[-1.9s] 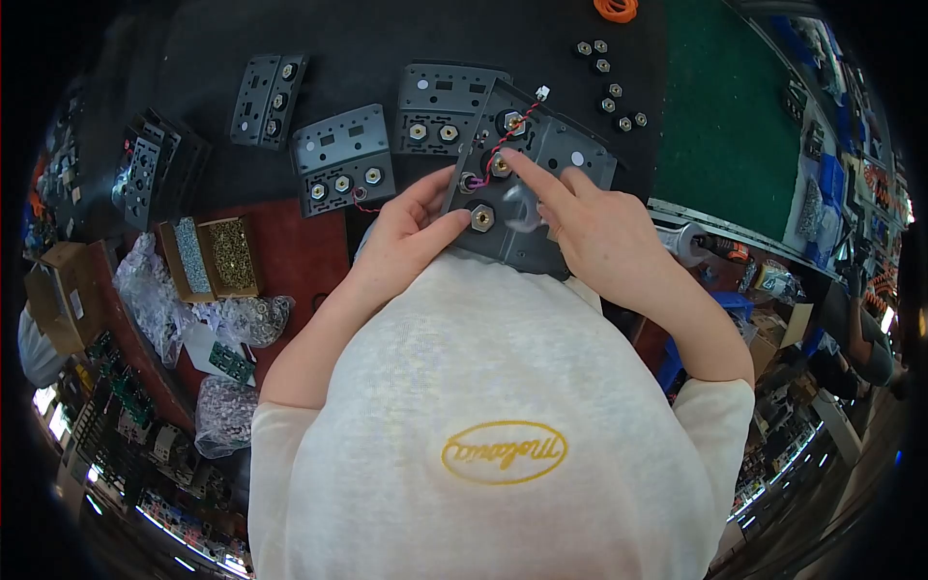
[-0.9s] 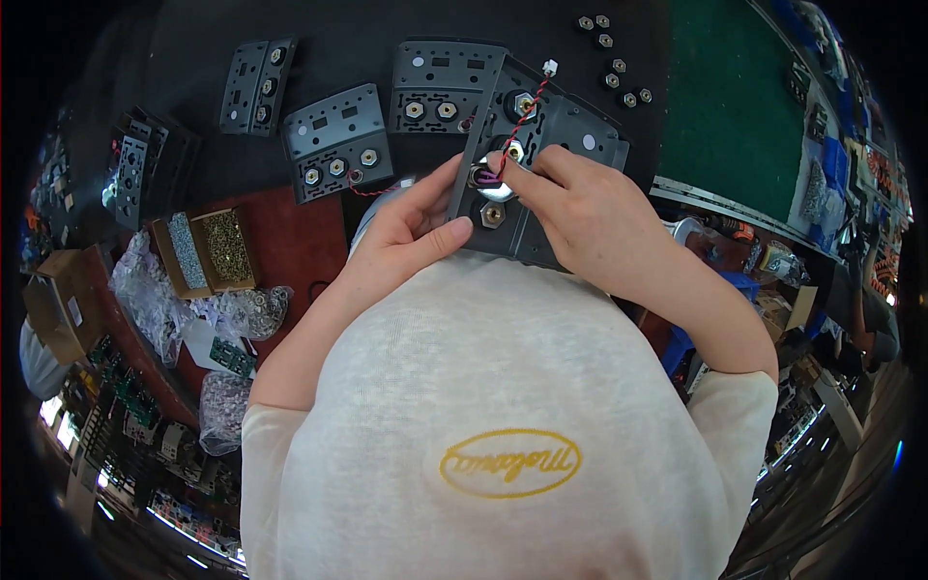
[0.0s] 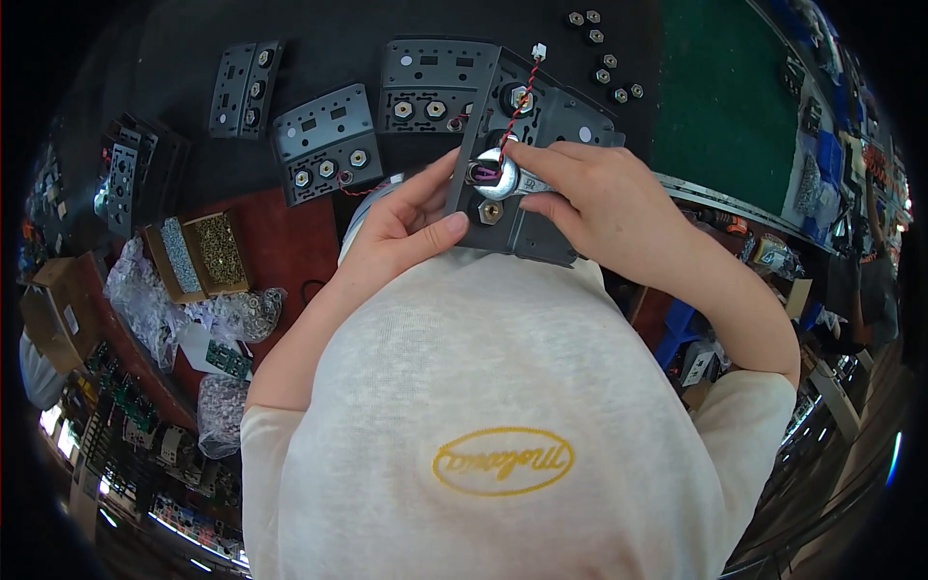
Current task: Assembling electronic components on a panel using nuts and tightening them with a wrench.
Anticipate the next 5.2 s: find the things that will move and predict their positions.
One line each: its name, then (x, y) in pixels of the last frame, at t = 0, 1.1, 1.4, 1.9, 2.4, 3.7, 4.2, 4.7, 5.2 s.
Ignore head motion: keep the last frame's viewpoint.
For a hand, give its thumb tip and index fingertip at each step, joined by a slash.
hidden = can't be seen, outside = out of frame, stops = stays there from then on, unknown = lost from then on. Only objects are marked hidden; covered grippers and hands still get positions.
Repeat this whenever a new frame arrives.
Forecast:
gray control panel with sockets and wire: hidden (534, 160) (536, 166) (531, 167) (547, 79) (520, 56) (509, 107) (536, 155) (544, 169)
steel open-ended wrench: (592, 188) (584, 205) (582, 215) (567, 228) (652, 188) (634, 175) (641, 96) (637, 199) (622, 186)
right hand: (535, 201)/(523, 161) (552, 214)/(519, 152) (523, 221)/(514, 167) (511, 222)/(511, 166) (653, 99)/(620, 112) (593, 88)/(600, 108) (566, 104)/(590, 108) (553, 232)/(589, 157) (550, 192)/(525, 134)

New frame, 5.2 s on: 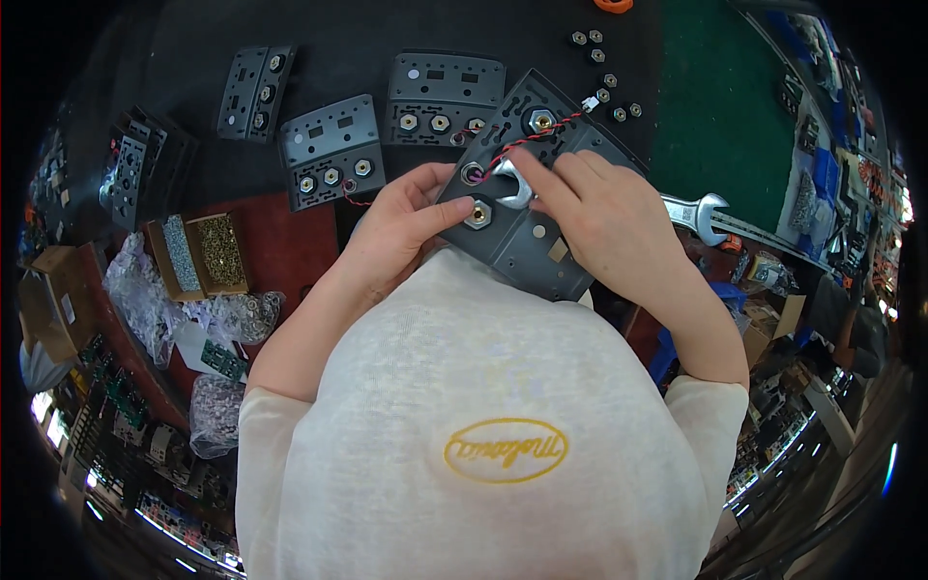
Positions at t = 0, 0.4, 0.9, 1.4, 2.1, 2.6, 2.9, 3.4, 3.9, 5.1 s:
gray control panel with sockets and wire: (542, 186) (545, 194) (552, 204) (567, 166) (606, 100) (538, 72) (559, 66) (580, 78) (546, 65) (456, 42)
steel open-ended wrench: (616, 203) (603, 191) (599, 219) (614, 197) (667, 203) (641, 182) (653, 185) (664, 192) (659, 198) (687, 135)
left hand: (474, 204)/(476, 179) (485, 221)/(484, 176) (492, 237)/(490, 172) (503, 186)/(508, 125) (493, 145)/(538, 108) (461, 139)/(463, 42) (486, 126)/(501, 74) (509, 82)/(531, 87) (490, 67)/(521, 80) (410, 50)/(430, 50)
right hand: (548, 207)/(525, 152) (556, 204)/(515, 156) (560, 226)/(519, 168) (563, 190)/(551, 124) (658, 118)/(622, 132) (623, 122)/(611, 117) (641, 141)/(625, 123) (647, 168)/(630, 145) (644, 134)/(631, 135) (563, 176)/(584, 143)

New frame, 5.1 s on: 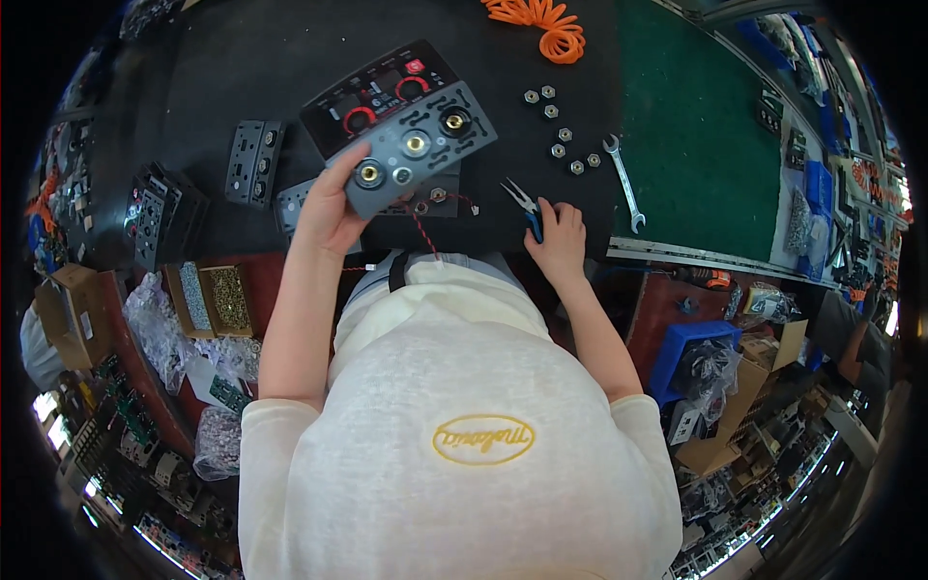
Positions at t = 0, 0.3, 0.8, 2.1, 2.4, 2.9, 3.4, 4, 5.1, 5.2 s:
gray control panel with sockets and wire: (399, 128) (430, 135) (428, 118) (413, 72) (426, 75) (418, 73) (399, 61) (423, 77) (440, 104) (436, 105)
blue-handled needle-nose pliers: (532, 215) (527, 234) (501, 224) (492, 201) (494, 203) (482, 205) (462, 196) (555, 201) hidden hidden
left hand: (359, 142)/(380, 136) (401, 143)/(419, 137) (394, 131)/(422, 126) (357, 103)/(403, 88) (363, 106)/(402, 92) (346, 108)/(398, 92) (327, 97)/(391, 80) (344, 97)/(389, 87) (370, 114)/(422, 115) (367, 114)/(419, 113)
right hand: (529, 234)/(548, 200) (537, 262)/(539, 205) (508, 254)/(498, 187) (499, 230)/(504, 166) (501, 223)/(514, 189) (492, 225)/(504, 202) (453, 224)/(477, 202) (539, 211)/(560, 202) (453, 191)/(451, 183) (461, 191)/(453, 182)

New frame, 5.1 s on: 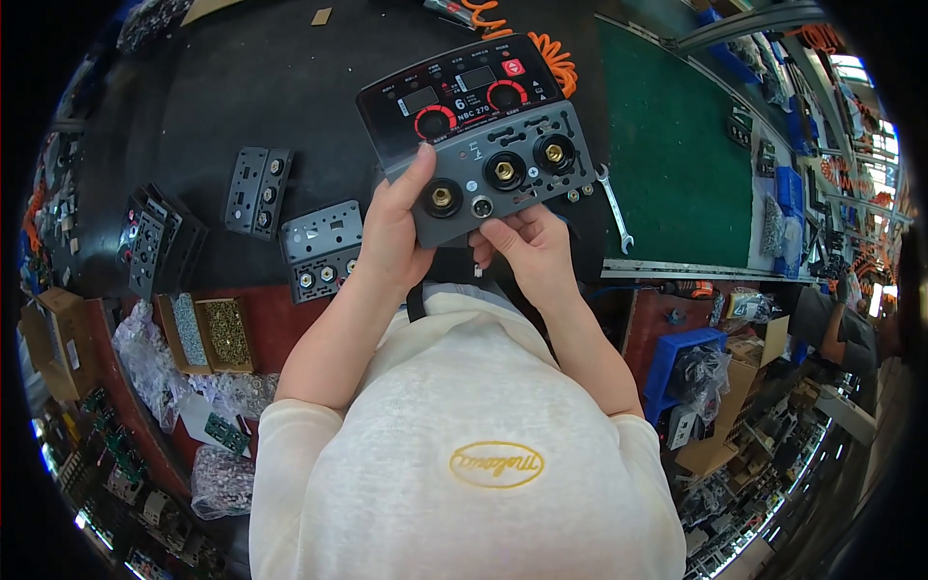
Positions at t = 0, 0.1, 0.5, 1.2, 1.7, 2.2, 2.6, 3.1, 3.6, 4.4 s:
gray control panel with sockets and wire: (476, 139) (472, 139) (464, 139) (465, 155) (433, 176) (452, 183) (503, 174) (530, 219) (534, 257) (541, 277)
steel open-ended wrench: (616, 209) (616, 209) (616, 209) (616, 209) (616, 209) (616, 209) (616, 209) (616, 208) (613, 205) (614, 276)
left hand: (415, 144)/(457, 148) (412, 144)/(455, 147) (415, 152)/(451, 152) (412, 160)/(448, 158) (383, 184)/(414, 180) (408, 197)/(430, 195) (451, 245)/(468, 212) (466, 266)/(466, 230) (467, 293)/(472, 266) (487, 298)/(493, 275)
right hand: (486, 221)/(480, 213) (493, 220)/(482, 212) (498, 238)/(509, 219) (491, 230)/(503, 215) (529, 233)/(558, 212) (539, 216)/(520, 192) (558, 194)/(546, 181) (605, 201)/(621, 191) (609, 202)/(623, 193) (595, 288)/(565, 261)

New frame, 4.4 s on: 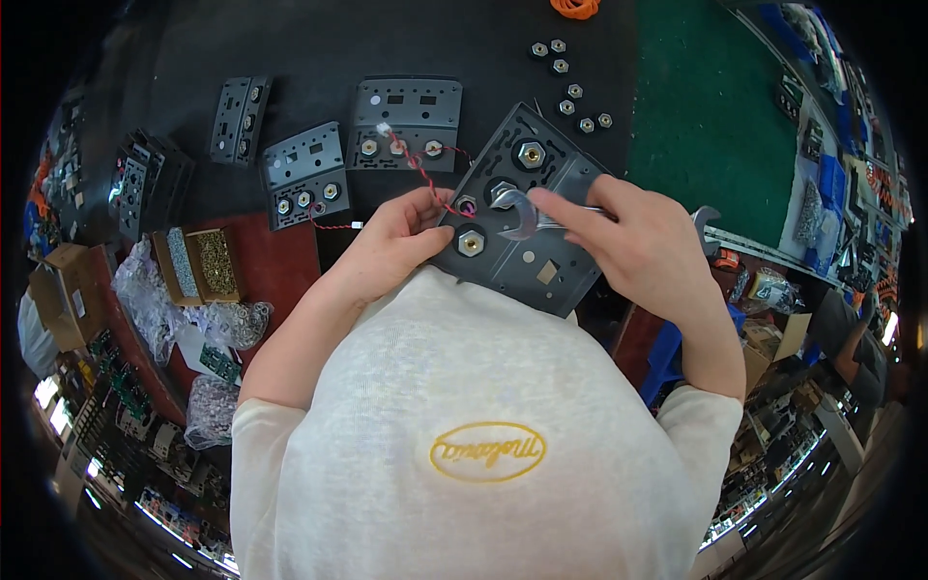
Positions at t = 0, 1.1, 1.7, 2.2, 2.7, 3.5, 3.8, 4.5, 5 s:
gray control panel with sockets and wire: (526, 212) (537, 234) (536, 247) (535, 256) (534, 248) (531, 251) (528, 251) (527, 250) (501, 125)
steel open-ended wrench: (616, 222) (611, 216) (594, 211) (591, 236) (587, 250) (585, 249) (580, 252) (579, 257) (631, 192)
left hand: (455, 232)/(469, 205) (474, 264)/(486, 217) (472, 285)/(486, 221) (470, 294)/(486, 230) (465, 287)/(482, 226) (462, 293)/(477, 227) (460, 290)/(473, 227) (457, 289)/(468, 225) (414, 193)/(424, 125)
right hand: (591, 234)/(551, 194) (588, 240)/(535, 210) (578, 237)/(522, 211) (578, 258)/(528, 230) (573, 267)/(527, 230) (561, 264)/(515, 232) (551, 266)/(515, 231) (548, 269)/(513, 231) (596, 200)/(598, 152)

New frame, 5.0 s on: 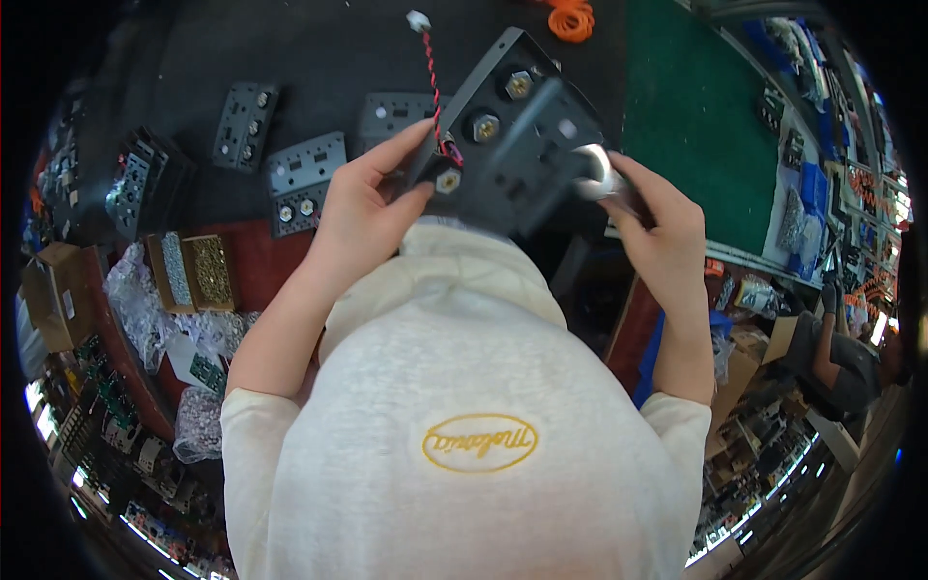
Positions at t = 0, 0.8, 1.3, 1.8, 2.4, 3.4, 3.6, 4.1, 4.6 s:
gray control panel with sockets and wire: (510, 133) (503, 102) (499, 104) (499, 111) (492, 125) (430, 116) (427, 116) (400, 95) (407, 98)
steel open-ended wrench: (626, 196) (610, 170) (603, 168) (602, 177) (614, 180) (628, 150) stops
blue-handled needle-nose pliers: (543, 152) (543, 152) (543, 152) (543, 152) (543, 152) (543, 152) (545, 154) (523, 190) (489, 186)
left hand: (427, 194)/(440, 130) (444, 178)/(419, 110) (459, 175)/(465, 164) (453, 180)/(454, 177) (429, 204)/(451, 154) (433, 202)/(428, 159) (423, 186)/(429, 154) (423, 174)/(416, 135) (434, 188)/(428, 154)
right hand: (596, 202)/(597, 160) (594, 154)/(568, 124) (588, 149)/(564, 125) (587, 153)/(563, 129) (598, 131)/(562, 127) (528, 168)/(563, 137) (525, 177)/(556, 150) (530, 230)/(527, 178) (499, 219)/(497, 172)

